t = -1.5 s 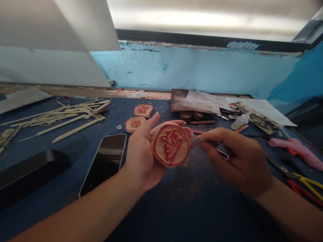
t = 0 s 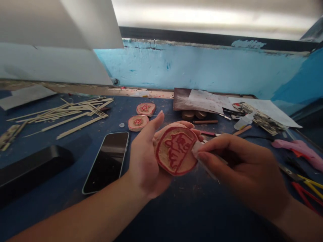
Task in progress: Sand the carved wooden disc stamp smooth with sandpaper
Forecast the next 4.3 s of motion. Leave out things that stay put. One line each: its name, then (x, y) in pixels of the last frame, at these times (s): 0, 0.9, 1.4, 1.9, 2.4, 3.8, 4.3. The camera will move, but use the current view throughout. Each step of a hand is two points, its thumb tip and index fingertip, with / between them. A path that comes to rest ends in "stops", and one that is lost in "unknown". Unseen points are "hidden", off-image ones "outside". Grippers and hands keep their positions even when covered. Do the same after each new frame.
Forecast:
carved wooden disc stamp with red design: (177, 150) (177, 151) (180, 154) (179, 147) (177, 143) (183, 154) (185, 151)
small folded piece of sandpaper: (203, 153) (192, 171) (201, 161) (206, 150) (199, 156) (193, 172) (210, 156)
left hand: (165, 115)/(187, 123) (168, 119)/(188, 126) (174, 120)/(182, 132) (176, 121)/(186, 126) (167, 114)/(186, 120) (163, 121)/(194, 130) (165, 120)/(197, 129)
right hand: (202, 152)/(202, 153) (198, 168)/(189, 168) (200, 166)/(195, 163) (201, 155)/(195, 150) (205, 159)/(197, 155) (196, 171)/(192, 176) (204, 160)/(203, 161)

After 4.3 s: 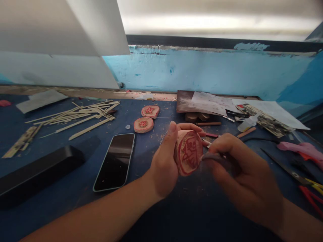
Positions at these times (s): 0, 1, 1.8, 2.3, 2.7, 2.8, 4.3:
carved wooden disc stamp with red design: (189, 153) (194, 159) (187, 153) (184, 149) (185, 153) (182, 152) (180, 147)
small folded piece of sandpaper: (213, 158) (215, 151) (216, 146) (209, 159) (211, 156) (209, 160) (215, 160)
left hand: (170, 123)/(200, 131) (190, 128)/(215, 141) (178, 123)/(201, 135) (177, 126)/(197, 135) (177, 127)/(195, 136) (177, 128)/(194, 137) (171, 122)/(191, 129)
right hand: (207, 162)/(207, 162) (210, 153)/(205, 146) (207, 147)/(207, 151) (199, 156)/(204, 167) (200, 158)/(206, 170) (199, 160)/(207, 172) (197, 160)/(206, 174)

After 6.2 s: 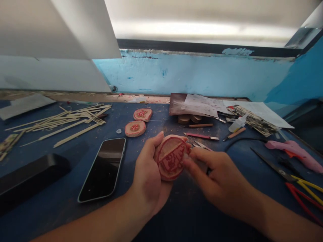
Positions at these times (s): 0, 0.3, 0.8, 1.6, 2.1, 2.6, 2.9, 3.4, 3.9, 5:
small folded piece of sandpaper: (199, 165) (207, 151) (207, 157) (208, 159) (197, 169) (199, 167) (206, 159) (204, 156) (204, 158) (203, 162)
right hand: (187, 158)/(196, 172) (198, 148)/(207, 163) (189, 158)/(200, 173) (194, 152)/(206, 169) (188, 164)/(200, 180) (188, 163)/(199, 179) (189, 162)/(201, 178) (188, 160)/(199, 176) (188, 160)/(199, 177) (188, 163)/(200, 180)

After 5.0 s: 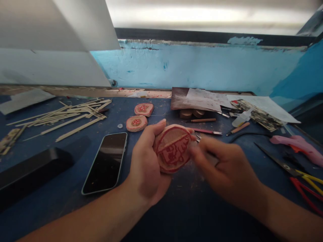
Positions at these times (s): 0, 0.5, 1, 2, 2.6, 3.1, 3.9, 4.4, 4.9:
carved wooden disc stamp with red design: (174, 149) (175, 150) (176, 152) (174, 149) (175, 153) (175, 150) (176, 143) (178, 150) (174, 156)
small folded piece of sandpaper: (207, 157) (207, 156) (201, 172) (209, 158) (203, 171) (208, 159) (201, 150) (205, 153) (199, 158)
left hand: (168, 123)/(186, 131) (169, 125)/(188, 129) (169, 124)/(187, 130) (169, 126)/(190, 130) (170, 125)/(191, 130) (169, 126)/(185, 134) (171, 120)/(190, 129) (130, 142)/(124, 127) unknown
right hand: (191, 157)/(204, 174) (190, 156)/(202, 171) (191, 158)/(203, 174) (192, 157)/(204, 175) (191, 159)/(205, 176) (193, 159)/(208, 177) (187, 146)/(189, 156) (196, 150)/(203, 158) (191, 156)/(196, 163)

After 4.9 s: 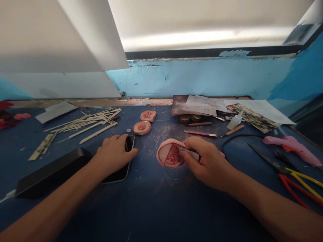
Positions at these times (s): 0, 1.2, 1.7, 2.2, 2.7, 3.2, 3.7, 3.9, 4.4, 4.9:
carved wooden disc stamp with red design: (171, 153) (172, 162) (180, 144) (182, 143) (180, 141) (179, 143) (178, 143) (183, 149) (176, 139) (180, 141)
small folded piece of sandpaper: (191, 155) (189, 157) (202, 139) (203, 138) (205, 136) (200, 140) (202, 142) (205, 140) (202, 140) (200, 140)
right hand: (184, 153)/(188, 159) (179, 155)/(184, 161) (191, 137)/(195, 143) (190, 136)/(197, 142) (196, 135)/(198, 131) (193, 138)/(192, 136) (194, 143)/(192, 139) (196, 140)/(193, 137) (193, 140)/(192, 137) (191, 138)/(192, 134)

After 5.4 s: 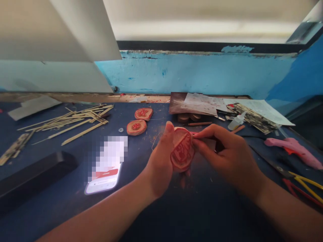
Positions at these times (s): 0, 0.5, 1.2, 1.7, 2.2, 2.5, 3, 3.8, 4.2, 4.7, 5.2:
carved wooden disc stamp with red design: (181, 149) (175, 143) (173, 143) (174, 146) (175, 139) (177, 146) (178, 149) (177, 150) (178, 150) (172, 137) (173, 140)
small folded piece of sandpaper: (207, 143) (200, 151) (198, 160) (200, 160) (202, 145) (203, 164) (196, 183) (203, 182) (214, 141) (185, 154) (196, 150)
left hand: (168, 122)/(196, 146) (166, 117)/(194, 139) (166, 119)/(193, 139) (168, 120)/(194, 138) (184, 120)/(188, 147) (174, 114)/(199, 131) (173, 120)/(196, 134) (173, 119)/(199, 135) (162, 112)/(201, 135) (170, 119)/(182, 116) (168, 128)/(183, 121)
right hand: (195, 147)/(194, 147) (191, 152)/(188, 151) (204, 157)/(185, 154) (206, 152)/(188, 151) (202, 150)/(191, 142) (196, 161)/(188, 156) (195, 167)/(189, 164) (195, 175)/(188, 169) (202, 146)/(198, 141) (191, 165)/(179, 143) (190, 148)/(184, 146)

